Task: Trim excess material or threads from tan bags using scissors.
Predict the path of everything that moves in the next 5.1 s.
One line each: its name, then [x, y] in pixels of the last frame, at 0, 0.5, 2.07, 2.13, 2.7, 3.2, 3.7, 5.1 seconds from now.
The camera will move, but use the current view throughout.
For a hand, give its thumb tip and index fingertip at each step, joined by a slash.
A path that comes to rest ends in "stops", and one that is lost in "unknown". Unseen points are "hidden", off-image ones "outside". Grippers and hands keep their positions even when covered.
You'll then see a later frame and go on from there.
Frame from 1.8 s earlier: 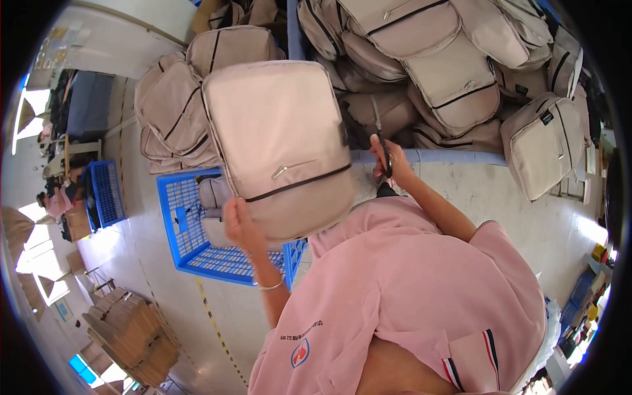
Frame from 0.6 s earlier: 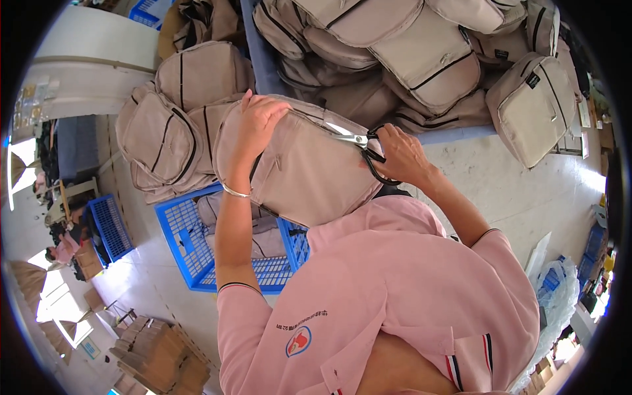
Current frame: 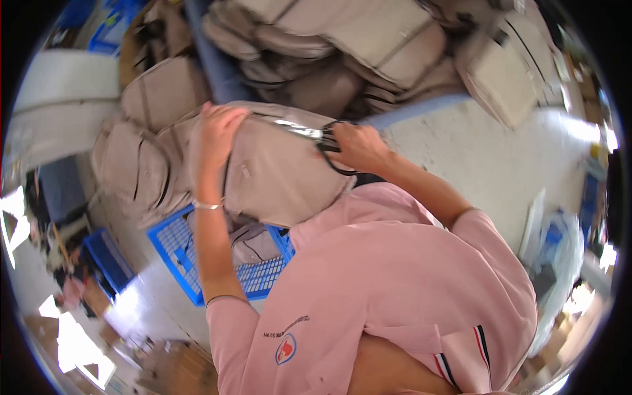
black-handled scissors: [322, 138] [337, 162] [329, 152] [327, 154] [330, 171] [335, 129] [345, 139] [334, 129]
tan backpack with black zipper: [275, 166] [279, 167] [265, 161] [264, 162] [235, 145] [272, 148] stops
left hand: [241, 116]/[244, 115] [273, 117]/[275, 116] [228, 199]/[225, 197] [233, 200]/[234, 196] [169, 190]/[168, 186] [255, 220]/[257, 209] [253, 192]/[256, 189] [261, 196]/[268, 196]
right hand: [320, 156]/[339, 138] [334, 177]/[351, 165] [327, 166]/[341, 154] [327, 169]/[339, 155] [329, 179]/[337, 168] [333, 138]/[339, 138] [334, 154]/[352, 148] [324, 145]/[354, 134]

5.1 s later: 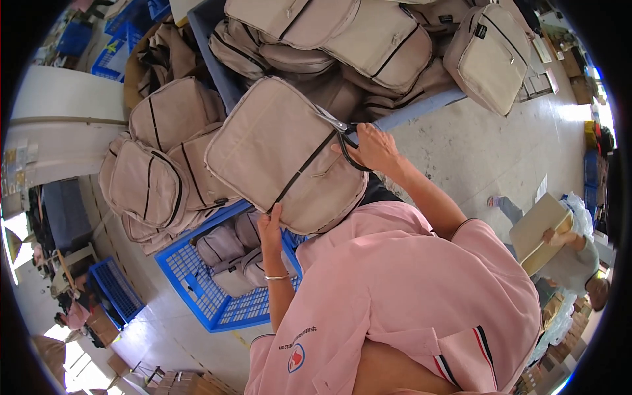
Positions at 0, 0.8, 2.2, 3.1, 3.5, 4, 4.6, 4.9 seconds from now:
black-handled scissors: [344, 132] [332, 127] [336, 133] [335, 125] [345, 127] [320, 93] [295, 118] [312, 111]
tan backpack with black zipper: [286, 156] [284, 157] [282, 159] [280, 161] [283, 164] [224, 193] [227, 214] [233, 206]
left hand: [277, 204]/[283, 205] [282, 209]/[287, 209] [283, 210]/[288, 208] [285, 212]/[287, 208] [282, 220]/[282, 214] [239, 238]/[234, 236] [215, 169]/[211, 174] [221, 154]/[218, 150]
right hand: [336, 147]/[363, 137] [325, 141]/[352, 132] [330, 145]/[356, 138] [332, 138]/[354, 135] [335, 135]/[355, 134] [304, 111]/[309, 92] [306, 126]/[290, 112] [298, 133]/[292, 113]

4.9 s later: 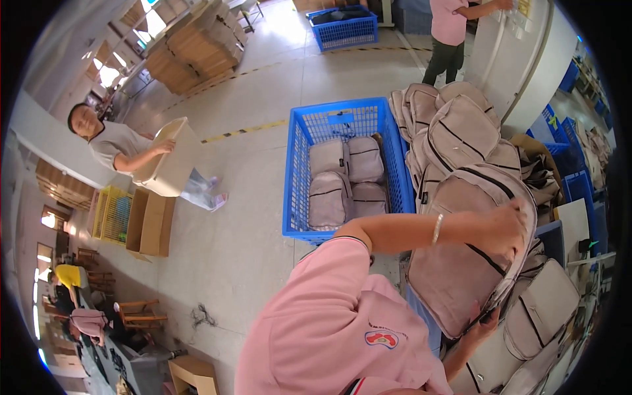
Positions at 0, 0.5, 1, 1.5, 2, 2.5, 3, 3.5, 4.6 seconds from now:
black-handled scissors: [486, 314] [478, 302] [457, 320] [457, 308] [460, 307] [459, 320] [452, 312] [433, 322] outside
tan backpack with black zipper: [470, 249] [465, 261] [460, 272] [458, 269] [461, 268] [455, 257] [398, 205] [379, 187] hidden
tan backpack with black zipper: [541, 308] [541, 308] [541, 308] [541, 308] [541, 308] [541, 308] [541, 308] [541, 308] [523, 350]
left hand: [506, 262]/[508, 260] [495, 242]/[494, 238] [488, 250]/[484, 247] [486, 248]/[483, 245] [486, 253]/[484, 251] [477, 255]/[478, 251] [386, 173]/[386, 171] [392, 153]/[392, 153] [555, 327]/[551, 328]
right hand: [478, 301]/[489, 300] [469, 299]/[473, 303] [445, 323]/[460, 331] [444, 309]/[456, 321] [448, 309]/[460, 320] [450, 316]/[455, 326] [443, 310]/[448, 319] [422, 322]/[427, 336] [425, 390]/[419, 388]

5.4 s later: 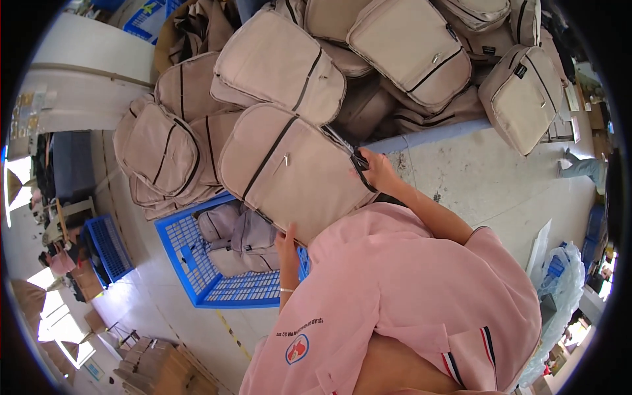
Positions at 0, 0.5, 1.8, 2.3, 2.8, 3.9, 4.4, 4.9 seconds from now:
black-handled scissors: [355, 158] [375, 162] [353, 147] [350, 145] [366, 143] [342, 133] [339, 134] [337, 136]
tan backpack with black zipper: [294, 173] [297, 169] [296, 169] [296, 168] [240, 182] [301, 163] [299, 164] [293, 164]
left hand: [296, 227]/[295, 226] [294, 216]/[295, 210] [296, 217]/[295, 212] [289, 218]/[291, 216] [215, 245]/[213, 241] [284, 129]/[283, 127] [285, 129]/[284, 128] [210, 129]/[212, 126]
right hand: [349, 172]/[360, 160] [366, 177]/[386, 157] [350, 161]/[370, 150] [346, 158]/[367, 150] [360, 150]/[364, 156] [348, 154]/[364, 130] [342, 153]/[358, 136] [341, 145]/[355, 136]

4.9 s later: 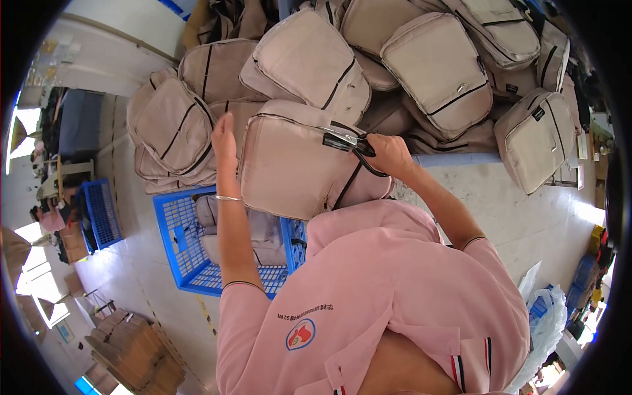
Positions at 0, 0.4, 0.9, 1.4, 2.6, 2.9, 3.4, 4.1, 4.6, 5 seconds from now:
black-handled scissors: [357, 144] [360, 162] [399, 147] [392, 169] [368, 152] [368, 150] [363, 147] [354, 158] [375, 161] [413, 164]
tan backpack with black zipper: [308, 163] [308, 165] [271, 175] [314, 169] [311, 169] [310, 169] [311, 170] [239, 243] [186, 230] [217, 205]
left hand: [236, 112]/[238, 109] [249, 135]/[257, 134] [280, 222]/[272, 222] [377, 206]/[367, 204] [380, 206]/[372, 202] [380, 205]/[372, 201] [380, 206]/[373, 202] [219, 261]/[222, 269] [189, 221]/[186, 220] [296, 87]/[290, 104]
right hand: [360, 154]/[374, 148] [366, 169]/[377, 159] [383, 157]/[391, 156] [390, 183]/[403, 168] [363, 168]/[385, 155] [365, 167]/[384, 156] [364, 162]/[382, 152] [347, 167]/[367, 167] [367, 173]/[388, 175] [405, 174]/[421, 177]

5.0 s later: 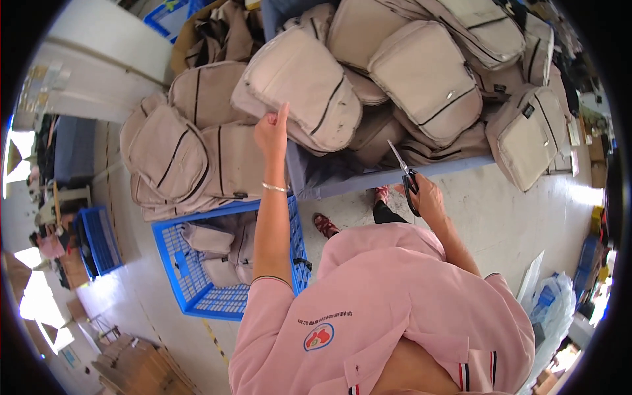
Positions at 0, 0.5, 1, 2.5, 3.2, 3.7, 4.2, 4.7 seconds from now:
black-handled scissors: [407, 176] [422, 167] [380, 186] [377, 179] [362, 194] [360, 173] [414, 158] [387, 181]
tan backpack with dark smudges: [300, 89] [311, 127] [312, 181] [314, 177] [299, 178] [300, 179] [263, 187] [312, 193]
left hand: [282, 110]/[277, 128] [254, 126]/[259, 130] [276, 208]/[275, 205] [277, 215]/[279, 211] [260, 221]/[263, 217] [259, 224]/[263, 221] [210, 240]/[207, 232] [326, 143]/[326, 141]
right hand: [400, 187]/[416, 188] [410, 173]/[419, 177] [371, 196]/[382, 199] [369, 189]/[387, 194] [353, 202]/[369, 201] [351, 181]/[365, 188] [403, 159]/[400, 162] [378, 195]/[391, 193]

